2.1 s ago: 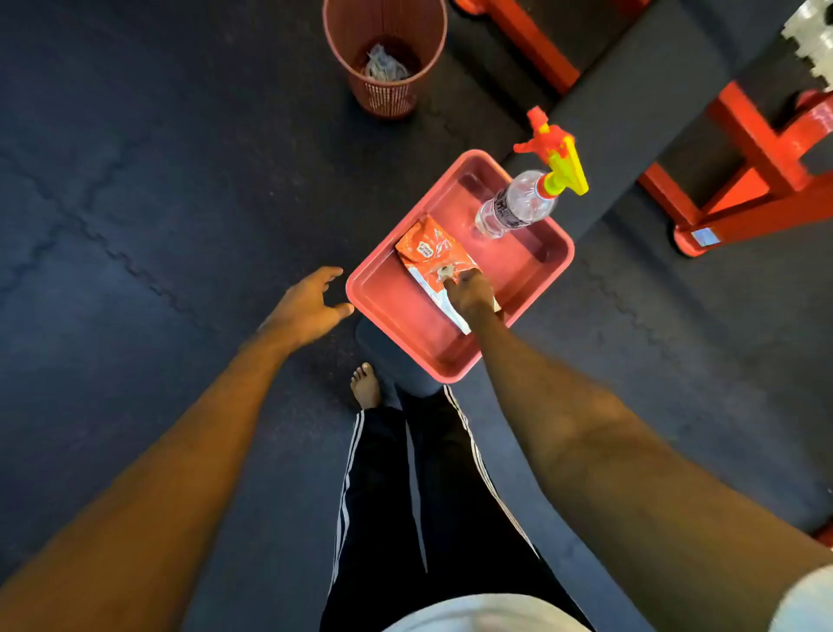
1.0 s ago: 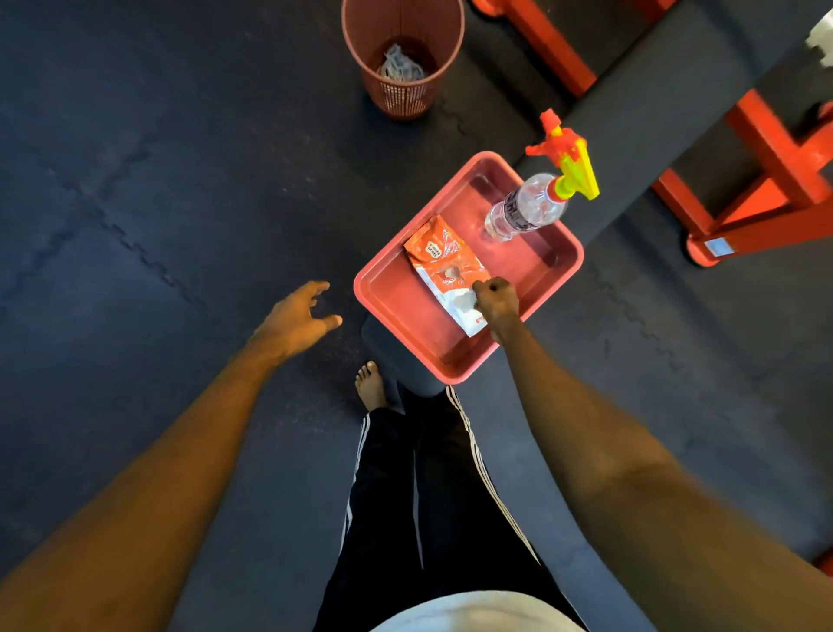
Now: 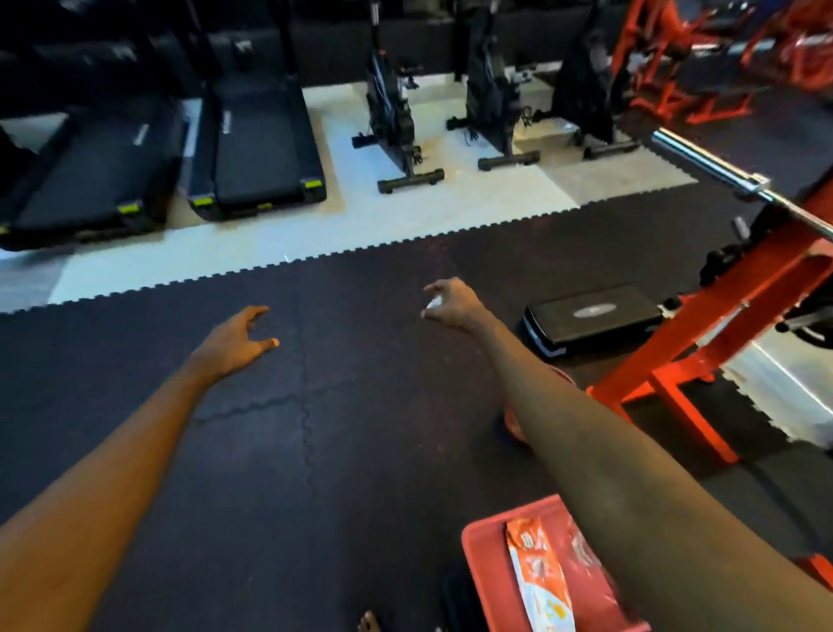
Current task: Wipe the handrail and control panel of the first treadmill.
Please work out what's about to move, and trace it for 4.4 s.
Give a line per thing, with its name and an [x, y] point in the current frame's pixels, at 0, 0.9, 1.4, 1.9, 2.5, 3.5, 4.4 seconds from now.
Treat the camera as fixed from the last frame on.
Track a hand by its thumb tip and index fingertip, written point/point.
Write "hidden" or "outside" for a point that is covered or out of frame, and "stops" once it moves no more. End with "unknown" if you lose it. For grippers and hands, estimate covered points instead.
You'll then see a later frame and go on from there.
white wet wipe: [433, 304] [166, 46] outside outside outside outside outside
left hand: [270, 342]/[259, 308] outside outside outside outside outside outside
right hand: [424, 307]/[424, 293] [140, 53]/[162, 35] [64, 3]/outside outside outside outside outside

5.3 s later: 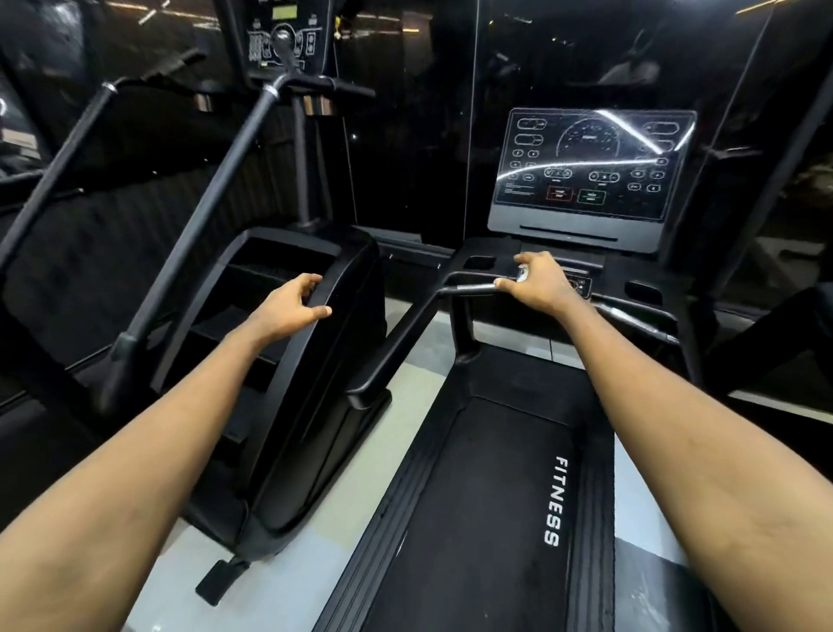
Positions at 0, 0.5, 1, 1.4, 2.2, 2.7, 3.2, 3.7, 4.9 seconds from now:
white wet wipe: [521, 274] [457, 271] [402, 315] [388, 341] [354, 378] [358, 370] [346, 377] [353, 369] [353, 364]
left hand: [332, 313]/[320, 282] [330, 308]/[320, 287] [350, 362]/[341, 352] [350, 388]/[351, 386] [341, 400]/[343, 393] [344, 404]/[346, 399] [347, 403]/[347, 398] [346, 392]/[342, 394] [347, 390]/[343, 392]
right hand: [493, 283]/[517, 261] [442, 277]/[454, 266] [406, 317]/[402, 315] [387, 341]/[387, 343] [361, 374]/[356, 377] [361, 373]/[356, 375] [351, 374]/[349, 381] [357, 366]/[354, 371] [357, 363]/[358, 369]

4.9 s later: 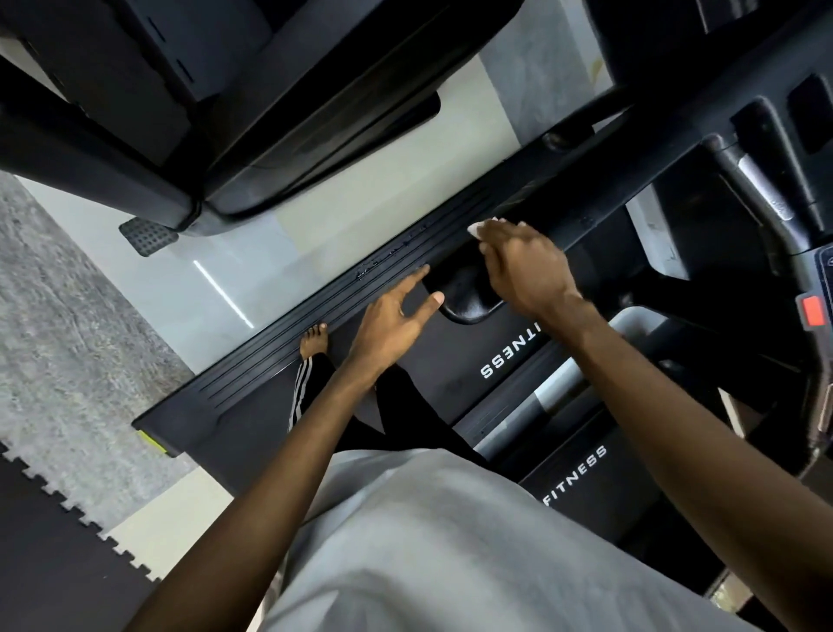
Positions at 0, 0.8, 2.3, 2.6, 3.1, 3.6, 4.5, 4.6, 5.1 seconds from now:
white wet wipe: [478, 229] [540, 239] [444, 253] [530, 217] [536, 231] [534, 239] [545, 193] [522, 198] [520, 191]
left hand: [442, 295]/[428, 265] [454, 290]/[440, 263] [447, 284]/[426, 258] [451, 274]/[441, 246] [495, 286]/[467, 247] [500, 293]/[470, 260] [515, 266]/[467, 234] [512, 263]/[465, 233] [500, 260]/[461, 231]
right hand: [489, 247]/[478, 239] [556, 249]/[549, 231] [453, 255]/[442, 254] [524, 260]/[531, 223] [528, 270]/[538, 228] [559, 262]/[543, 229] [579, 206]/[543, 192] [543, 206]/[522, 201] [481, 204]/[488, 212]

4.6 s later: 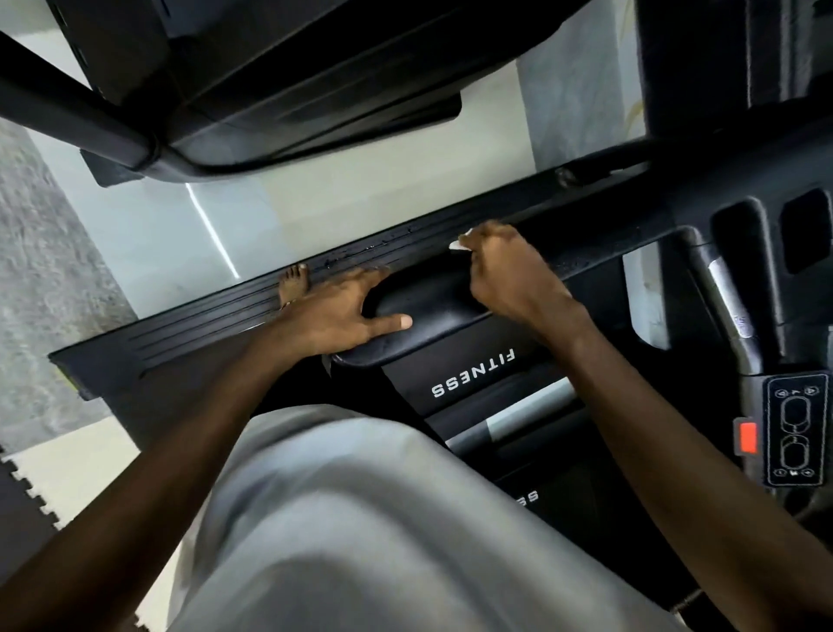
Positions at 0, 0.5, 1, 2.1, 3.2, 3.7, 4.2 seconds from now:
white wet wipe: [461, 242] [464, 234] [466, 227] [553, 252] [518, 223] [533, 213] [547, 203]
left hand: [413, 317]/[389, 265] [405, 309]/[385, 261] [405, 308]/[390, 257] [445, 324]/[443, 262] [478, 293]/[446, 254] [481, 291]/[443, 256] [481, 293]/[468, 234]
right hand: [478, 258]/[463, 246] [417, 237]/[433, 245] [455, 232]/[464, 236] [568, 264]/[559, 250] [527, 239]/[524, 214] [474, 228]/[475, 228] [555, 221]/[546, 208]

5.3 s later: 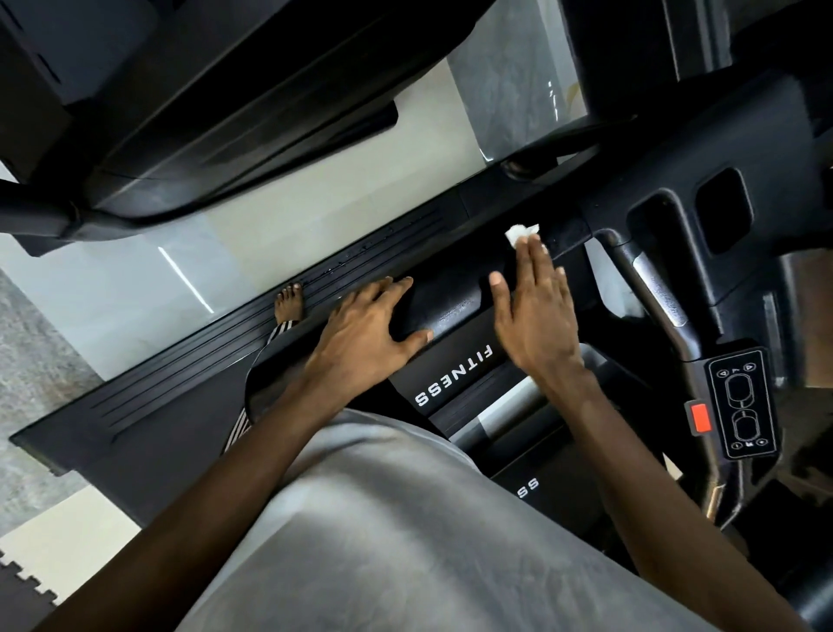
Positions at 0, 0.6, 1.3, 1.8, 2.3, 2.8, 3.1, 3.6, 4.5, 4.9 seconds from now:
white wet wipe: [522, 235] [514, 230] [506, 226] [560, 217] [566, 196] [494, 264] [494, 213] [515, 188] [477, 278] [502, 288]
left hand: [429, 328]/[406, 271] [429, 323]/[396, 260] [440, 327]/[423, 254] [462, 323]/[445, 251] [481, 309]/[450, 243] [471, 318]/[435, 242] [473, 314]/[433, 239] [473, 316]/[436, 239] [448, 340]/[431, 262] [446, 342]/[430, 278]
right hand: [497, 277]/[527, 243] [413, 233]/[437, 238] [502, 265]/[517, 237] [531, 255]/[565, 229] [539, 245]/[568, 209] [501, 321]/[498, 276] [489, 244]/[491, 221] [511, 191]/[519, 197] [488, 303]/[484, 286] [513, 303]/[513, 282]

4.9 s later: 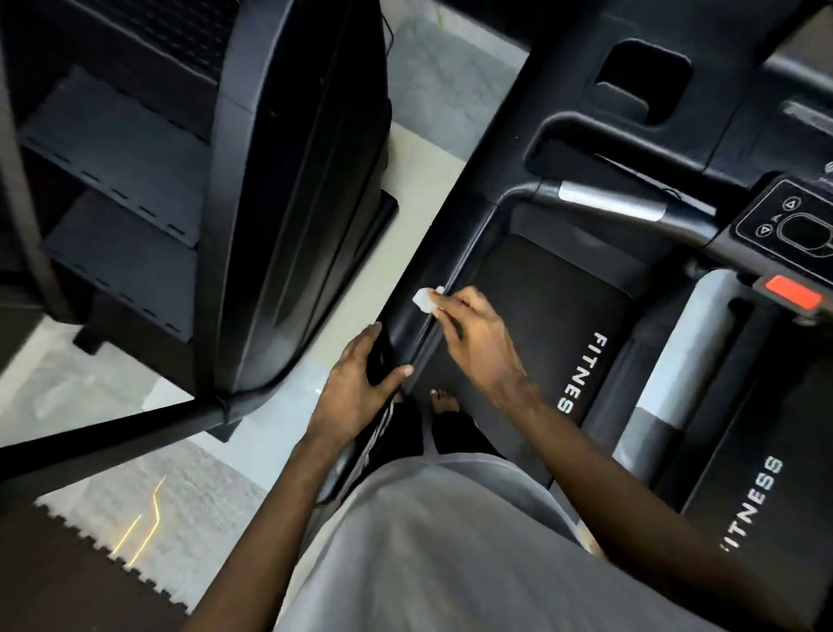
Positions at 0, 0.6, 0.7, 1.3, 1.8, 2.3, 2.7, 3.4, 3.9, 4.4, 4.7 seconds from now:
white wet wipe: [427, 300] [419, 307] [417, 305] [359, 400] [326, 448] [305, 475] [286, 500] [331, 498] [355, 476] [376, 441] [367, 454]
left hand: [409, 368]/[377, 325] [375, 434]/[342, 395] [366, 452]/[334, 411] [342, 486]/[315, 441] [301, 499]/[297, 464] [280, 503]/[293, 477] [242, 470]/[268, 463] [300, 490]/[305, 457] [320, 493]/[317, 447] [335, 489]/[325, 443] [342, 480]/[331, 434]
right hand: [444, 306]/[436, 289] [434, 308]/[426, 297] [429, 310]/[422, 299] [373, 405]/[367, 394] [341, 455]/[336, 442] [323, 476]/[320, 465] [299, 506]/[295, 491] [335, 503]/[338, 498] [354, 477]/[361, 472] [374, 438]/[376, 438] [363, 455]/[365, 456]

